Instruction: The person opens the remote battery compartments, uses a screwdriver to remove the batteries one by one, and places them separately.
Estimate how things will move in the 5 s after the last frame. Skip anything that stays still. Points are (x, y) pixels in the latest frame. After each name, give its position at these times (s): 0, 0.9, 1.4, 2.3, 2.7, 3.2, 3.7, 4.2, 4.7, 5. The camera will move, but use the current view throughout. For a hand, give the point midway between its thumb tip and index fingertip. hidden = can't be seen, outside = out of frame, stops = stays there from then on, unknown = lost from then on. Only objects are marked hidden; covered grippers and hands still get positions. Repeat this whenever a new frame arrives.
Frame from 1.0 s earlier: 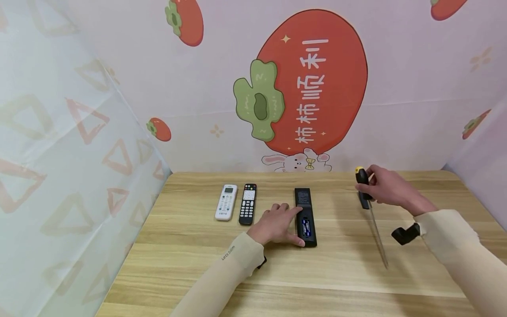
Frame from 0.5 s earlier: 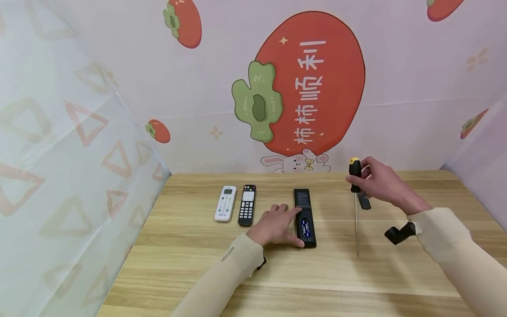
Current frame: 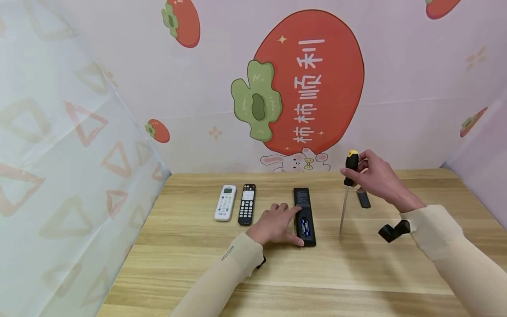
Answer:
screwdriver with black and yellow handle: (347, 189) (338, 183) (331, 186) (327, 189) (325, 192) (322, 196) (324, 197) stops
right hand: (346, 168) (343, 162) (334, 166) (328, 168) (326, 173) (322, 177) (320, 184) (324, 190) stops

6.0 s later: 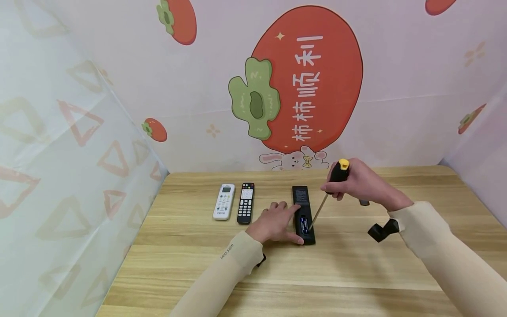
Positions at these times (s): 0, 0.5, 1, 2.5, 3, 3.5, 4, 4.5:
screwdriver with black and yellow handle: (326, 195) (322, 193) (320, 198) (319, 202) (316, 207) (317, 208) (319, 204) (322, 200)
small blue battery: (306, 225) (306, 225) (306, 225) (306, 225) (306, 225) (306, 223) (263, 177) (263, 177)
right hand: (322, 189) (316, 185) (314, 192) (312, 197) (309, 209) (309, 212) (313, 208) (317, 201)

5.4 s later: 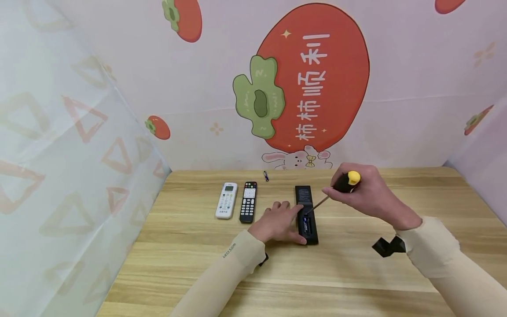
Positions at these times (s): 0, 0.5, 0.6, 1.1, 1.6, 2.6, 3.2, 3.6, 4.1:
screwdriver with black and yellow handle: (330, 195) (330, 194) (329, 194) (327, 195) (326, 197) (325, 196) (327, 202) (325, 208) (323, 198)
right hand: (326, 193) (325, 192) (324, 192) (322, 194) (320, 194) (318, 195) (319, 206) (318, 215) (315, 200)

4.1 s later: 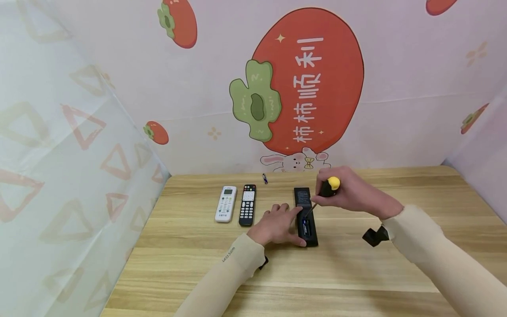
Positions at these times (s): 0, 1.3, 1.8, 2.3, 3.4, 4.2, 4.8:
screwdriver with black and yellow handle: (320, 199) (324, 193) (327, 189) (330, 190) (336, 185) (350, 185) (363, 202)
small blue battery: (305, 227) (305, 227) (305, 227) (316, 303) stops
right hand: (312, 202) (319, 190) (323, 183) (325, 183) (332, 177) (340, 171) (350, 188)

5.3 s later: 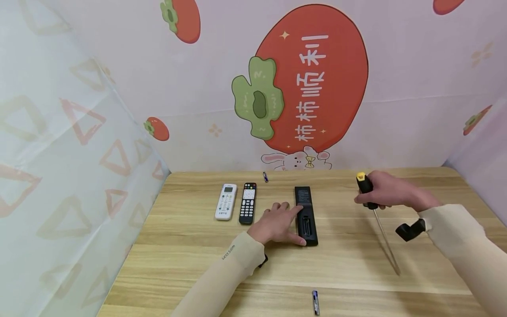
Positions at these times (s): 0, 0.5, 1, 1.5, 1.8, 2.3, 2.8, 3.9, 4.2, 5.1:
screwdriver with black and yellow handle: (375, 215) (384, 224) (390, 233) (394, 242) (396, 245) (398, 247) (401, 245) (404, 223) stops
right hand: (359, 202) (366, 212) (369, 222) (375, 232) (375, 234) (380, 236) (385, 234) (393, 214) (393, 214) (387, 201)

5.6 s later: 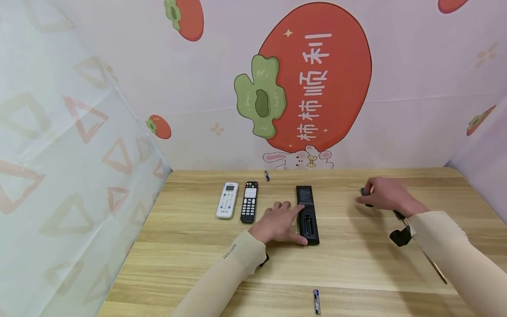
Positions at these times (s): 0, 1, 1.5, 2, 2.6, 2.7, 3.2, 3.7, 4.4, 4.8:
long black remote control: (307, 215) (307, 215) (307, 215) (308, 215) (337, 205) (342, 204) (350, 207) stops
left hand: (303, 224) (300, 221) (280, 216) (276, 216) (276, 217) (276, 217) (270, 211) (259, 201) (252, 194) (251, 195)
right hand: (360, 200) (317, 205) (305, 207) (302, 210) (331, 200) (336, 200) (344, 204) (345, 202) (334, 222) (329, 228)

